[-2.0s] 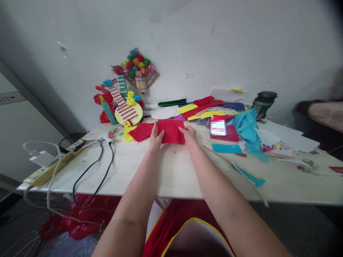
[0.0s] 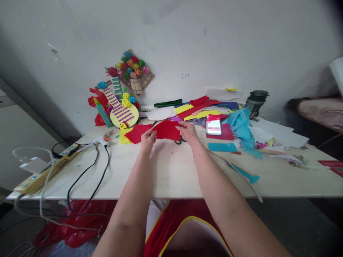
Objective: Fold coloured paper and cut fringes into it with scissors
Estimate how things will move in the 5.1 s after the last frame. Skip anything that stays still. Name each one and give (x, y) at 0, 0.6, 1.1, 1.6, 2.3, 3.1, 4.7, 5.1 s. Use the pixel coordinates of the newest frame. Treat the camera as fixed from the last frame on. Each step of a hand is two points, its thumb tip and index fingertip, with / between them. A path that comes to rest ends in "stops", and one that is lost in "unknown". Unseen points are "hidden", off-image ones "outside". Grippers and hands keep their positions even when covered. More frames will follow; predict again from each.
left hand: (156, 131)/(158, 131) (161, 132)/(160, 127) (162, 134)/(158, 124) (163, 136)/(156, 125) (163, 134)/(161, 132) (163, 134)/(162, 132) unknown
right hand: (175, 126)/(176, 126) (176, 127)/(176, 123) (178, 127)/(179, 120) (177, 129)/(177, 119) (175, 132)/(174, 122) (175, 129)/(176, 126) (175, 127)/(178, 129) (176, 126)/(179, 129)

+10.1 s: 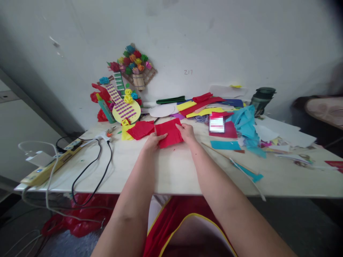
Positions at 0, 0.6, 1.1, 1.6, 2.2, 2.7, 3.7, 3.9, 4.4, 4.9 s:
red crepe paper sheet: (168, 133) (168, 132) (167, 131) (167, 129) (168, 131) (170, 133) (170, 129) (170, 129) (170, 129) (162, 130)
red crepe paper sheet: (170, 133) (170, 132) (170, 130) (169, 129) (170, 131) (171, 132) (175, 128) (176, 129) (177, 127) (183, 122)
left hand: (168, 134)/(168, 131) (166, 130)/(165, 129) (164, 130)/(163, 129) (164, 128)/(163, 129) (165, 128)/(165, 129) (166, 128)/(166, 130) (163, 135)/(164, 132) (162, 135)/(163, 131) (164, 134)/(161, 130) (154, 136)/(154, 130)
right hand: (176, 124)/(183, 130) (177, 123)/(183, 130) (180, 120)/(177, 126) (176, 124)/(181, 131) (180, 121)/(180, 125) (177, 126)/(177, 126) (182, 120)/(180, 122) (182, 120)/(181, 121) (183, 120)/(181, 122) (192, 119)/(190, 119)

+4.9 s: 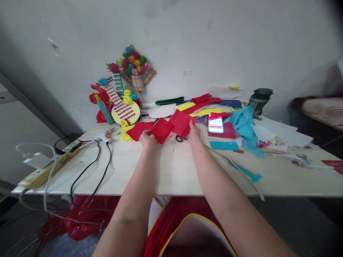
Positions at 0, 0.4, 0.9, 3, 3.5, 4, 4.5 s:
red crepe paper sheet: (161, 131) (166, 137) (160, 128) (161, 135) (157, 128) (139, 124) (143, 129)
left hand: (154, 137)/(153, 131) (159, 135)/(159, 136) (150, 126)/(150, 127) (154, 137)/(158, 132) (159, 130)/(155, 125) (140, 127)/(136, 123) (142, 128)/(140, 128)
right hand: (191, 120)/(189, 120) (193, 120)/(191, 120) (196, 120)/(194, 119) (186, 123)/(183, 123) (189, 123)/(186, 122) (186, 123)/(185, 123) (185, 124)/(184, 124)

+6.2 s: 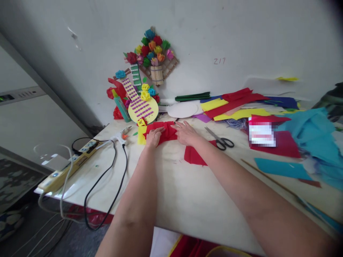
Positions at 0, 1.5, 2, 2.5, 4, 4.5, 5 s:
red crepe paper sheet: (196, 154) (196, 154) (196, 154) (196, 154) (195, 150) (168, 122) (158, 129)
right hand: (177, 137)/(175, 139) (174, 134)/(168, 131) (179, 129)/(171, 126) (171, 125)/(170, 125) (189, 139)/(192, 138) (179, 118)/(179, 119) (166, 128)/(166, 127)

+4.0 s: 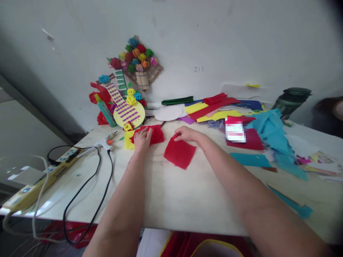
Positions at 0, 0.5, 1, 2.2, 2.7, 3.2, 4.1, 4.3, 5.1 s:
red crepe paper sheet: (180, 151) (154, 126) (145, 133) stops
small red paper scrap: (240, 119) (240, 119) (240, 119) (240, 119) (240, 119) (240, 119) (248, 119) (258, 119) (266, 119)
left hand: (152, 130)/(153, 132) (140, 126)/(146, 131) (136, 133)/(137, 136) (158, 139)/(155, 132) (170, 136)/(164, 128) (204, 142)/(196, 133) (203, 140)/(196, 133) unknown
right hand: (174, 141)/(177, 140) (164, 122)/(164, 123) (153, 132)/(152, 131) (158, 141)/(156, 134) (199, 139)/(201, 134) (211, 130)/(207, 128) (250, 123)/(247, 122) (259, 119)/(260, 119) (229, 114)/(224, 113)

